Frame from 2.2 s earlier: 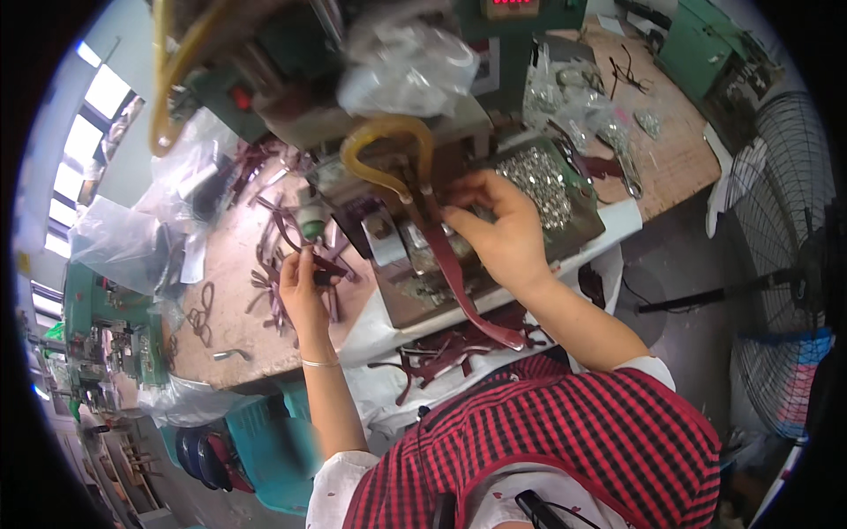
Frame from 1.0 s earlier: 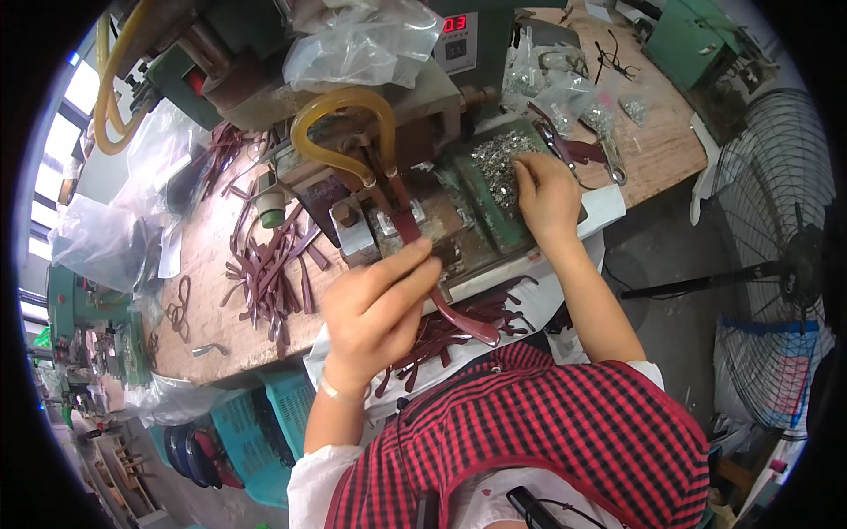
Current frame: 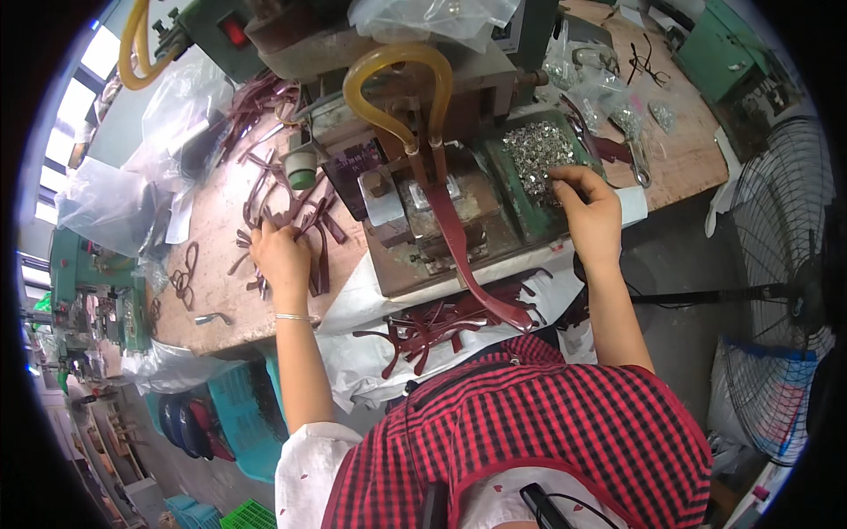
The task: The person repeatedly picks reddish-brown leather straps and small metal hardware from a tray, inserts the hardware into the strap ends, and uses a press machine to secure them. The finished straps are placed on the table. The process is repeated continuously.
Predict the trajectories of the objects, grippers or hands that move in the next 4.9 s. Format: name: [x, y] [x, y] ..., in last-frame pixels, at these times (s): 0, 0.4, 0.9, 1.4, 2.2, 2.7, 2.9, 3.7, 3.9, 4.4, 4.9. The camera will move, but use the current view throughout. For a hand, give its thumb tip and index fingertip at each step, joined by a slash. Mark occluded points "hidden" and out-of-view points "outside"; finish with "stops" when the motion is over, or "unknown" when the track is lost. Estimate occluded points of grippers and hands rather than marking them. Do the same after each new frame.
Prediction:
reddish-brown curved strap: hidden [290, 215] [252, 225] [200, 214] [463, 261] [463, 261] [463, 261] [463, 261] hidden hidden hidden
reddish-brown curved strap: hidden hidden hidden hidden hidden hidden hidden [276, 226] [350, 238] [455, 261] [455, 262]
left hand: [298, 239]/[294, 232] [298, 220]/[298, 220] [257, 218]/[265, 205] [263, 190]/[267, 184] [448, 334]/[472, 317] [273, 216]/[267, 209] [315, 224]/[304, 223] [264, 228]/[271, 223] [338, 272]/[329, 259] [465, 256]/[464, 255] [259, 315]/[249, 302]
right hand: [559, 185]/[552, 173] [455, 172]/[451, 158] [440, 177]/[442, 158] [442, 202]/[458, 129] [533, 152]/[535, 146] [521, 161]/[516, 144] [528, 161]/[523, 151] [440, 174]/[438, 134] [439, 185]/[429, 135] [538, 170]/[542, 162] [559, 168]/[565, 163]

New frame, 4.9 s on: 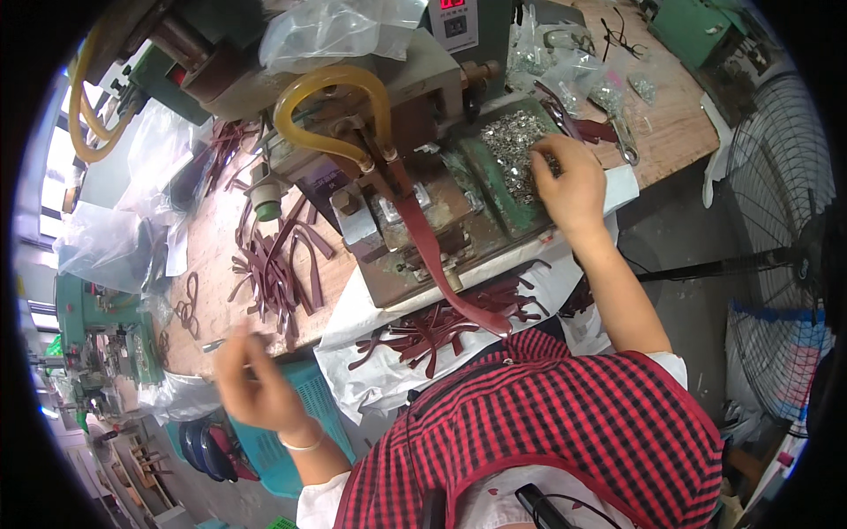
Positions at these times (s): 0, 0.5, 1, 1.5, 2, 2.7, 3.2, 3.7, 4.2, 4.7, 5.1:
reddish-brown curved strap: hidden hidden [279, 246] [366, 244] [431, 267] [435, 267] [435, 267] [435, 267] hidden hidden hidden
reddish-brown curved strap: hidden hidden hidden hidden hidden hidden [253, 209] [272, 243] [431, 263] [432, 264] [437, 267]
left hand: [255, 338]/[244, 328] [306, 274]/[296, 277] [282, 258]/[282, 248] [357, 271]/[351, 265] [436, 259]/[440, 261] [281, 217]/[280, 212] [279, 218]/[277, 218] [269, 241]/[273, 235] [439, 260]/[440, 258] [436, 276]/[434, 259] [226, 246]/[213, 238]
right hand: [537, 156]/[542, 150] [557, 161]/[554, 153] [415, 185]/[417, 157] [413, 210]/[412, 143] [517, 172]/[520, 159] [517, 133]/[512, 122] [556, 185]/[553, 170] [410, 184]/[417, 143] [497, 166]/[497, 139] [493, 154]/[491, 144] [515, 143]/[511, 132]

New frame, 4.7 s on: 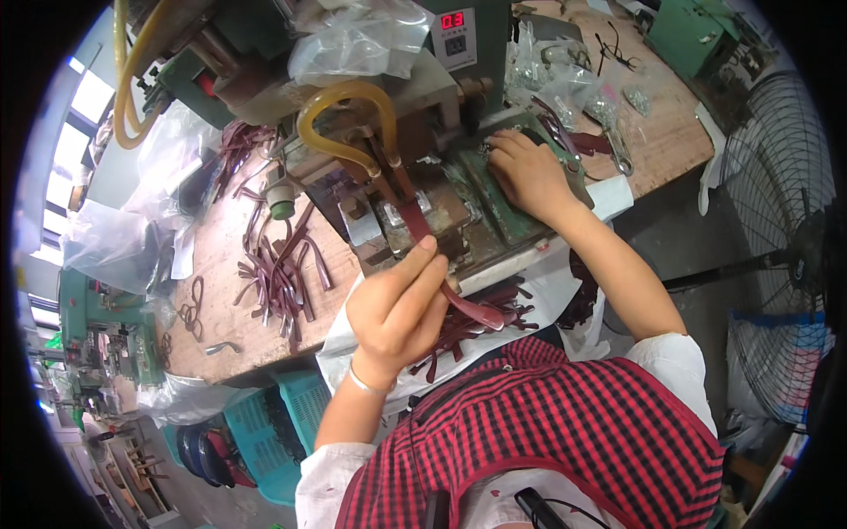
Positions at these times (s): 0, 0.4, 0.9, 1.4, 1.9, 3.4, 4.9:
reddish-brown curved strap: hidden hidden [266, 226] [277, 242] [439, 266] [441, 270] hidden
left hand: [441, 278]/[440, 260] [237, 245]/[225, 236] [273, 236]/[271, 221] [282, 241]/[295, 243] [449, 257]/[447, 250] [310, 224]/[303, 217] [445, 261]/[442, 254]
right hand: [496, 168]/[494, 158] [516, 157]/[513, 147] [550, 191]/[549, 178] [426, 190]/[433, 155] [493, 176]/[490, 155] [551, 182]/[546, 172] [531, 166]/[535, 161]

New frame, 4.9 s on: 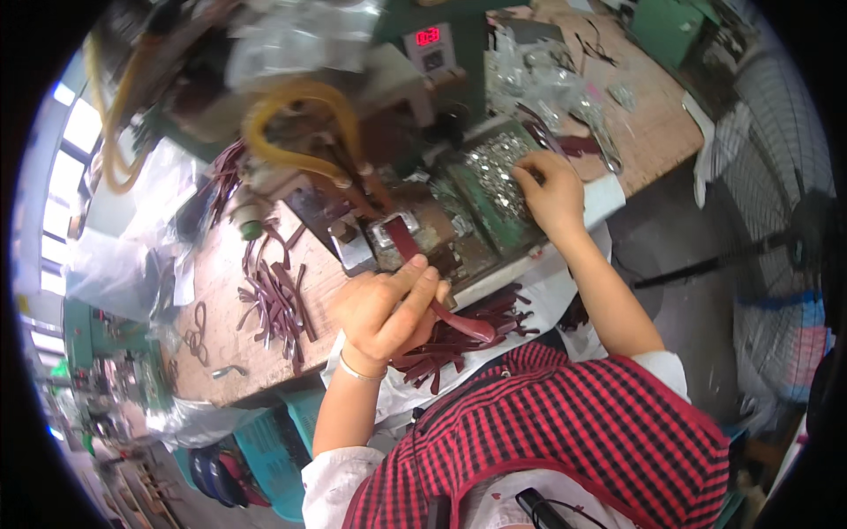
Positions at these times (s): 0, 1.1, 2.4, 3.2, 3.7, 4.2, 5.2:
reddish-brown curved strap: [423, 283] [453, 278] hidden hidden hidden hidden hidden
reddish-brown curved strap: hidden hidden [281, 297] [437, 283] [451, 283] [451, 283] hidden
reddish-brown curved strap: hidden hidden hidden hidden hidden [256, 333] [365, 288]
left hand: [436, 278]/[432, 273] [269, 257]/[268, 259] [278, 297]/[269, 275] [449, 272]/[438, 266] [318, 268]/[310, 265] [263, 339]/[258, 345] [368, 308]/[362, 303]
right hand: [519, 174]/[523, 168] [505, 181]/[502, 173] [544, 219]/[547, 195] [508, 180]/[513, 175] [489, 176]/[487, 170] [543, 193]/[541, 184] [426, 237]/[409, 191]

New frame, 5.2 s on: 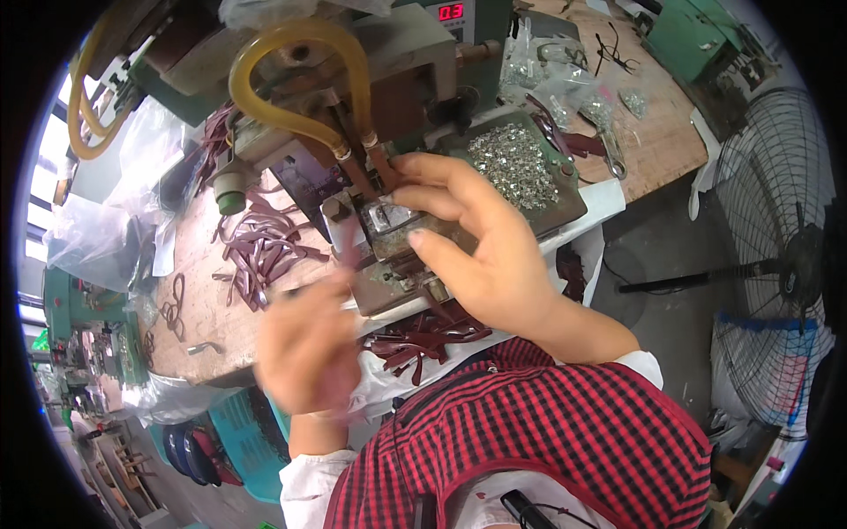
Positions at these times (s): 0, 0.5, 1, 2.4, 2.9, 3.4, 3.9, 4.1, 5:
reddish-brown curved strap: [347, 275] [429, 273] [440, 272] hidden hidden hidden hidden hidden hidden
reddish-brown curved strap: hidden hidden hidden [329, 265] [439, 269] [450, 273] [450, 273] [450, 273] hidden
reddish-brown curved strap: hidden hidden hidden hidden hidden hidden [218, 276] [260, 285] [417, 283]
left hand: [352, 303]/[345, 298] [432, 274]/[426, 276] [276, 275]/[277, 273] [324, 304]/[314, 279] [432, 267]/[431, 268] [217, 268]/[216, 253] [227, 292]/[224, 292] [260, 289]/[257, 291] [431, 277]/[427, 269]
right hand: [419, 227]/[404, 175] [490, 168]/[494, 158] [491, 155]/[493, 149] [401, 223]/[400, 161] [508, 176]/[512, 167] [519, 161]/[518, 149] [529, 171]/[527, 160] [522, 189]/[519, 177] [471, 180]/[470, 148]

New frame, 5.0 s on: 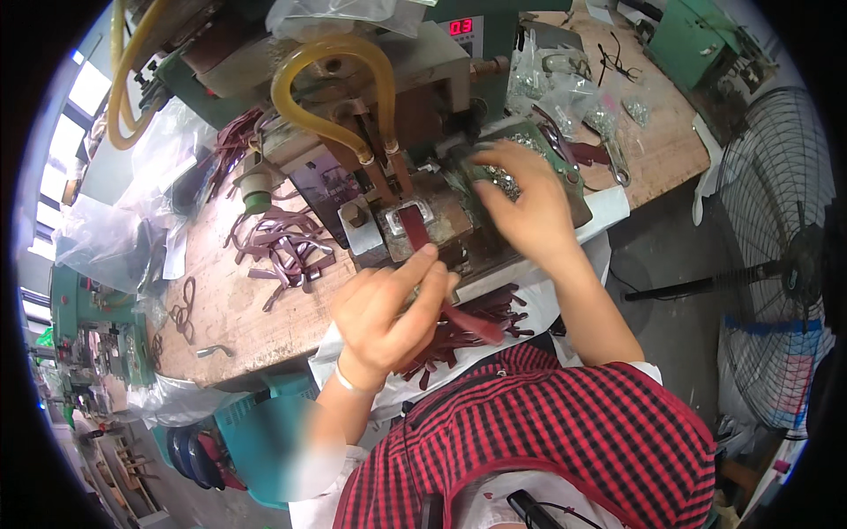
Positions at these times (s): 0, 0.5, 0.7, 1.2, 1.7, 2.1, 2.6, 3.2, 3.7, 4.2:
reddish-brown curved strap: hidden hidden hidden [212, 256] [285, 250] [263, 283] [436, 280] stops
reddish-brown curved strap: hidden hidden hidden hidden hidden hidden hidden hidden [223, 241] [269, 257]
left hand: [446, 277]/[443, 268] [448, 291]/[444, 281] [298, 275]/[301, 263] [226, 255]/[225, 252] [293, 254]/[288, 248] [271, 275]/[276, 262] [446, 272]/[447, 268] [286, 263]/[293, 246] [229, 245]/[227, 250] [275, 255]/[274, 251]
right hand: [483, 188]/[483, 157] [520, 175]/[521, 168] [536, 175]/[537, 169] [522, 173]/[522, 163] [459, 193]/[456, 172] [409, 198]/[412, 162] [521, 190]/[524, 177] [535, 177]/[538, 171] [517, 170]/[516, 162] [425, 199]/[424, 172]

